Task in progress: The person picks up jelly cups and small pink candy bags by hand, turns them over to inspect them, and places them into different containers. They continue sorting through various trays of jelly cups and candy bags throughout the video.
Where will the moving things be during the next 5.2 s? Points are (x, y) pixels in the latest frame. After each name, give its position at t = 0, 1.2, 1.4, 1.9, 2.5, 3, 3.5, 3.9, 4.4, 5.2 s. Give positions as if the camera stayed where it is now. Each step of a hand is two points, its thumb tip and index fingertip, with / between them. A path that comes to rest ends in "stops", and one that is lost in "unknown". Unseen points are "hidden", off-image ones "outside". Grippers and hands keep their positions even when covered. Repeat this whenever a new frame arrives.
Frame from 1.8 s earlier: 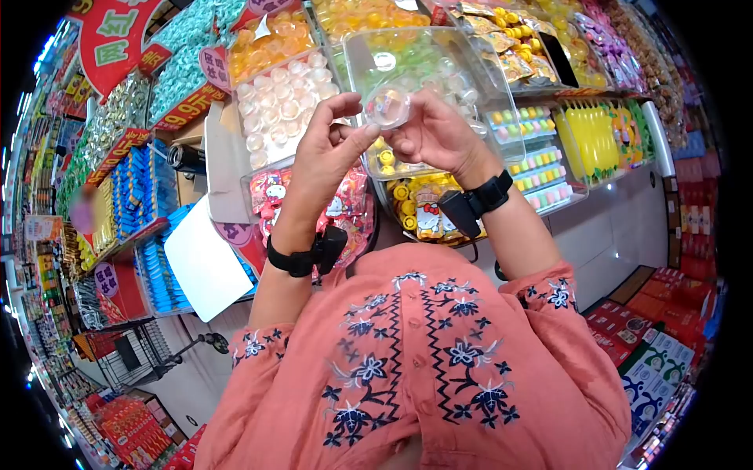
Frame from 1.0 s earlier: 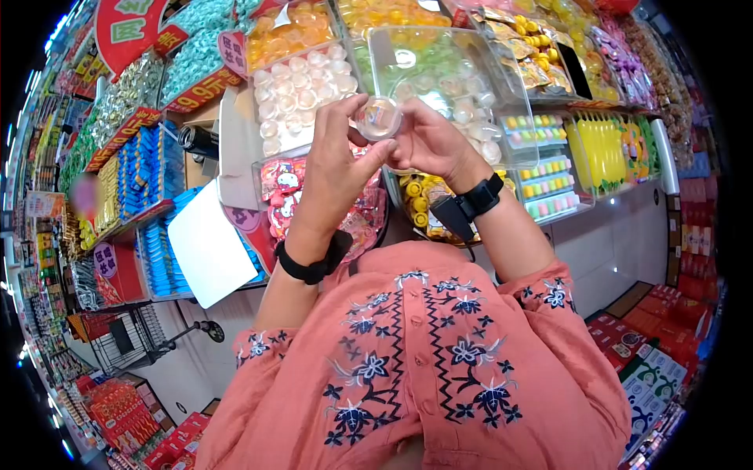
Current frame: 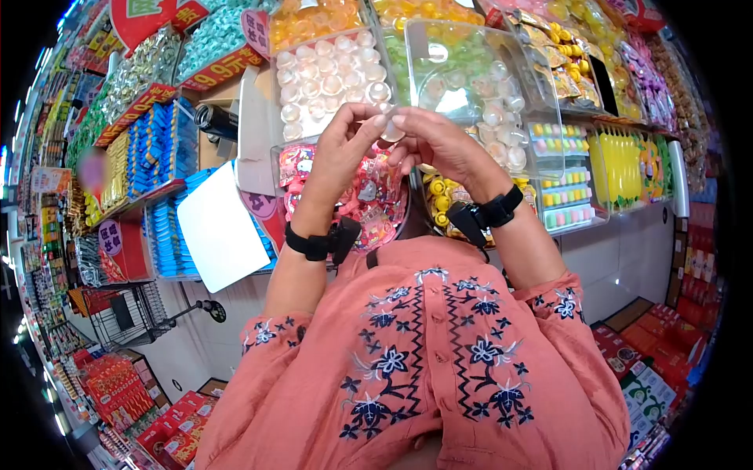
left hand: (380, 119)/(381, 113) (334, 119)/(312, 109) (334, 123)/(314, 113) (333, 128)/(317, 121) (332, 128)/(318, 121) (330, 124)/(316, 122) (329, 125)/(320, 121) (330, 126)/(318, 121) (339, 111)/(319, 117) (383, 150)/(376, 157)
right hand: (401, 116)/(387, 122) (427, 129)/(413, 124) (428, 129)/(415, 125) (431, 129)/(418, 125) (435, 127)/(422, 124) (434, 128)/(423, 127) (436, 130)/(423, 129) (444, 124)/(432, 122) (494, 110)/(486, 105) (470, 152)/(471, 144)

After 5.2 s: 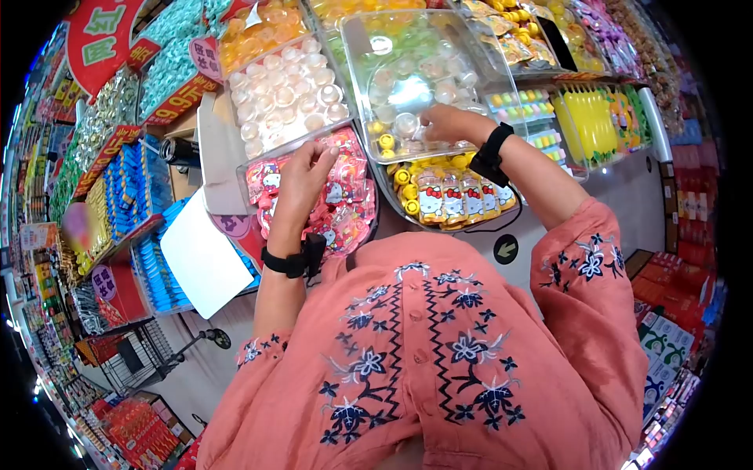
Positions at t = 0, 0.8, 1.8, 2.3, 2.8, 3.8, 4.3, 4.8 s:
clear pale pink jelly cup: hidden hidden (412, 83) (370, 111) (353, 109) (344, 121) (343, 129) (343, 140)
left hand: (335, 150)/(330, 158) (368, 126)/(365, 130) (365, 114)/(363, 104) (350, 113)/(350, 107) (346, 123)/(335, 115) (318, 114)/(323, 108) (320, 117)/(320, 110) (345, 162)/(329, 120)
right hand: (427, 135)/(428, 128) (409, 118)/(414, 106) (430, 68)/(413, 81) (396, 95)/(370, 116) (382, 88)/(360, 119) (366, 129)/(339, 128) (345, 134)/(334, 127) (339, 144)/(342, 137)

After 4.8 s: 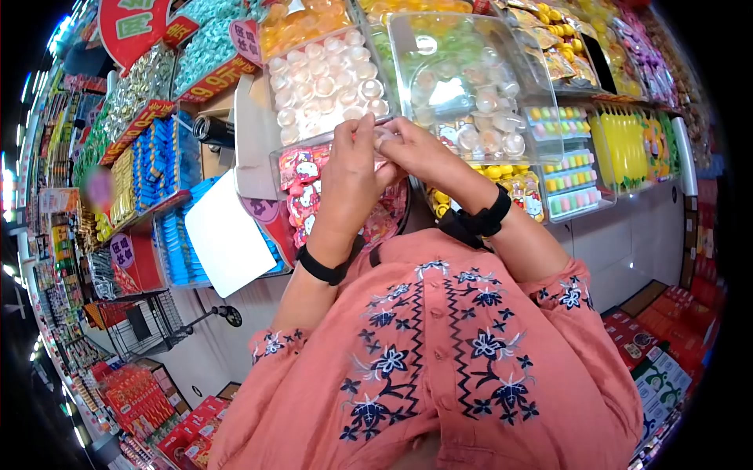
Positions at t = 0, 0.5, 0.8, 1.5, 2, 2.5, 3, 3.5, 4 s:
clear pale pink jelly cup: (384, 139) (319, 104) (329, 109) hidden hidden hidden hidden hidden hidden
left hand: (384, 161)/(372, 118) (327, 110)/(311, 90) (331, 121)/(327, 99) (330, 123)/(331, 106) (329, 125)/(329, 106) (334, 117)/(330, 107) (324, 111)/(331, 109) (327, 110)/(332, 110) (324, 107)/(330, 103)
right hand: (379, 142)/(383, 134) (397, 116)/(393, 113) (401, 122)/(395, 118) (402, 131)/(395, 125) (402, 127)/(396, 126) (402, 129)/(393, 130) stops

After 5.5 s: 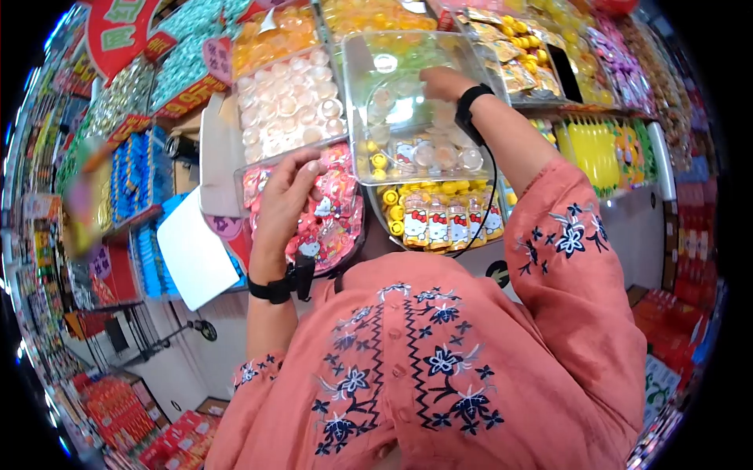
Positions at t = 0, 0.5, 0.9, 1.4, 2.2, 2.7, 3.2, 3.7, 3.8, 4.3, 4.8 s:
clear pale pink jelly cup: hidden hidden hidden hidden (382, 104) (353, 123) (280, 122) hidden hidden hidden hidden
left hand: (316, 165)/(320, 157) (333, 188)/(338, 179) (335, 192)/(339, 184) (322, 198)/(327, 189) (348, 127)/(347, 103) (359, 126)/(361, 109) (289, 122)/(280, 116) (290, 140)/(288, 130) (291, 141)/(288, 133) (279, 119)/(276, 114) (333, 142)/(344, 142)
right hand: (429, 92)/(426, 84) (423, 97)/(423, 85) (421, 87)/(424, 77) (403, 103)/(414, 95) (398, 74)/(373, 104) (378, 91)/(353, 120) (392, 91)/(369, 113) (403, 97)/(378, 115) (404, 98)/(379, 116) (432, 74)/(405, 89) (427, 112)/(422, 94)

